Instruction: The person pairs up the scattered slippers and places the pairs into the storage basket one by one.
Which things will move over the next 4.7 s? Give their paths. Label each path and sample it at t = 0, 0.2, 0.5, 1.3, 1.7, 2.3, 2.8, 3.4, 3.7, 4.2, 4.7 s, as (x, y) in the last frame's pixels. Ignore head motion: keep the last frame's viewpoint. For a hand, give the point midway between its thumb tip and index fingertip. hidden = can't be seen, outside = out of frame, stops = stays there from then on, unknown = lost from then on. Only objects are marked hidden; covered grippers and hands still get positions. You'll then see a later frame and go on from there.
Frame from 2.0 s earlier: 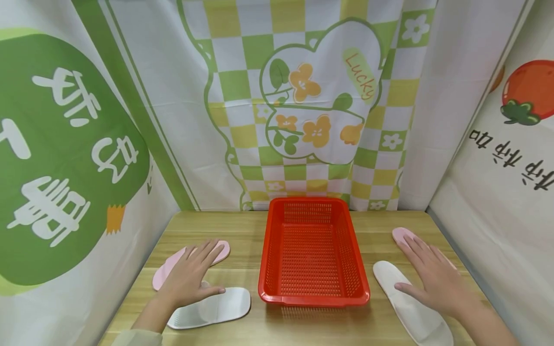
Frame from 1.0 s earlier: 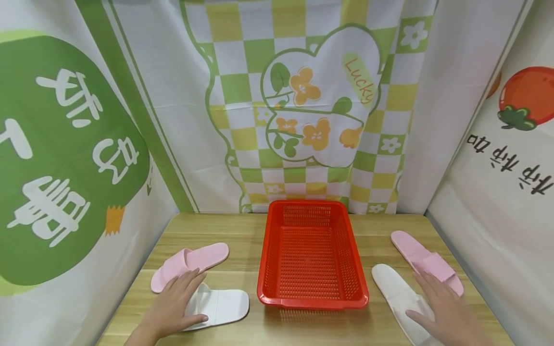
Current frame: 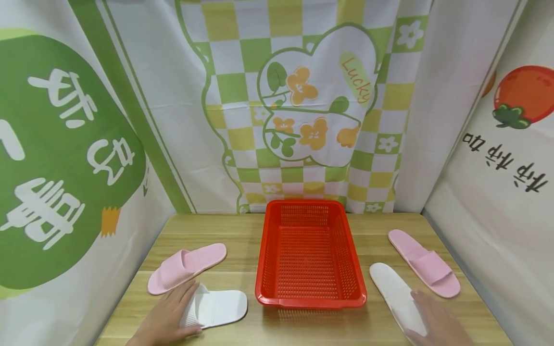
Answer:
white slipper: (204, 309) (204, 309) (204, 309) (204, 309) (205, 308) (205, 308) (205, 308) (200, 300) (198, 295) (195, 288) (194, 282)
white slipper: (406, 307) (406, 307) (406, 307) (406, 307) (406, 305) (406, 306) (409, 304) (412, 297) (414, 296) (416, 290) (418, 279)
left hand: (196, 302) (196, 303) (196, 303) (196, 302) (197, 302) (198, 301) (197, 301) (191, 294) (188, 290) (184, 284) (183, 279)
right hand: (397, 308) (396, 310) (393, 310) (394, 308) (395, 307) (396, 308) (401, 307) (404, 301) (406, 301) (408, 295) (411, 287)

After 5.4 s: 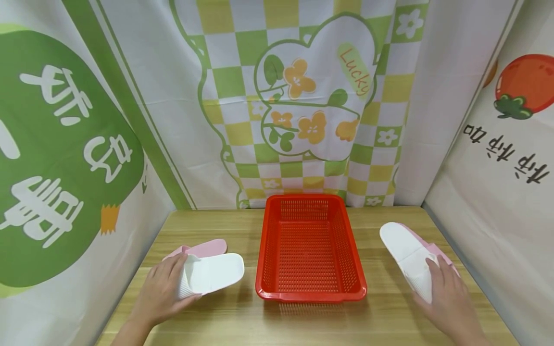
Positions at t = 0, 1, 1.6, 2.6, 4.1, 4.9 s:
white slipper: (200, 276) (211, 268) (223, 262) (238, 262) (254, 262) (262, 260)
white slipper: (416, 263) (409, 253) (402, 247) (391, 245) (357, 251) (343, 253)
left hand: (189, 272) (198, 265) (212, 259) (228, 258) (245, 257) (253, 255)
right hand: (408, 273) (405, 262) (401, 257) (390, 258) (359, 260) (346, 266)

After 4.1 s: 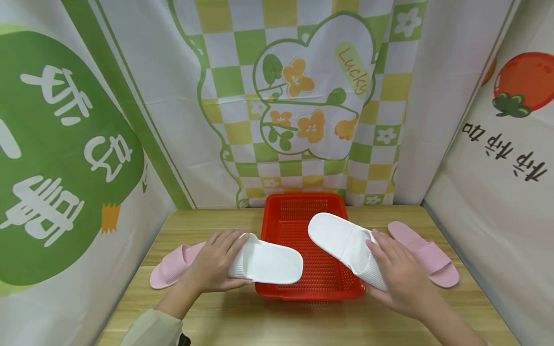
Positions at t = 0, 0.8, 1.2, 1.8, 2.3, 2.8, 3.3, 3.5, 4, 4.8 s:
white slipper: (254, 260) (262, 259) (265, 257) (268, 256) (272, 255) (274, 256) (277, 257) (278, 257) (281, 258) (284, 259)
white slipper: (356, 249) (342, 251) (336, 253) (333, 253) (328, 254) (324, 256) (320, 258) (319, 259) (317, 262) (317, 264)
left hand: (244, 255) (252, 254) (256, 251) (260, 249) (264, 248) (270, 249) (274, 250) (275, 251) (279, 253) (282, 253)
right hand: (357, 258) (345, 264) (341, 265) (336, 262) (332, 264) (329, 266) (325, 266) (323, 267) (320, 269) (319, 271)

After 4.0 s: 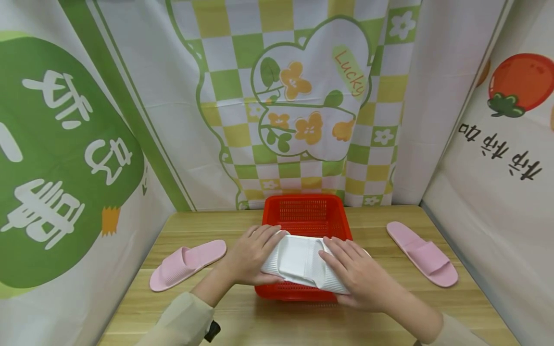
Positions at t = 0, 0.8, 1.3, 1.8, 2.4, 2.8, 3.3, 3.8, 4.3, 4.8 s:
white slipper: (280, 259) (283, 259) (284, 261) (287, 261) (289, 262) stops
left hand: (278, 253) (281, 254) (283, 255) (286, 257) (289, 257) (291, 257) stops
right hand: (319, 269) (317, 271) (316, 272) (315, 272) (314, 271) (312, 270) (310, 272) stops

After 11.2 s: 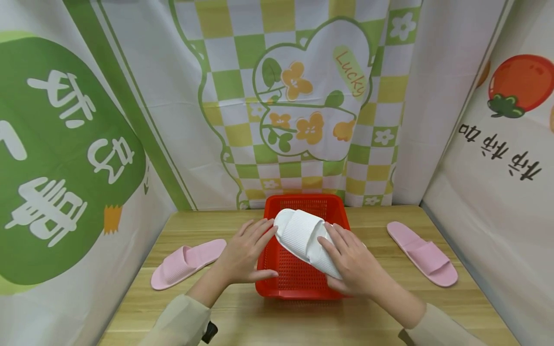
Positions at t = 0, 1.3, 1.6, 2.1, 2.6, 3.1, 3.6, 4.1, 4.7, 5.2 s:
white slipper: (302, 235) (305, 218) (305, 218) (306, 215) (306, 215) (307, 215) (309, 216) (312, 218) (314, 221) (315, 224)
white slipper: (319, 249) (317, 237) (317, 236) (315, 233) (314, 232) (314, 232) (315, 233) (316, 234) (318, 237) (318, 239)
left hand: (271, 248) (267, 270) stops
right hand: (315, 253) (309, 237) (307, 236) (304, 232) (302, 230) (302, 229) (302, 230) (304, 229) (305, 232) (305, 234)

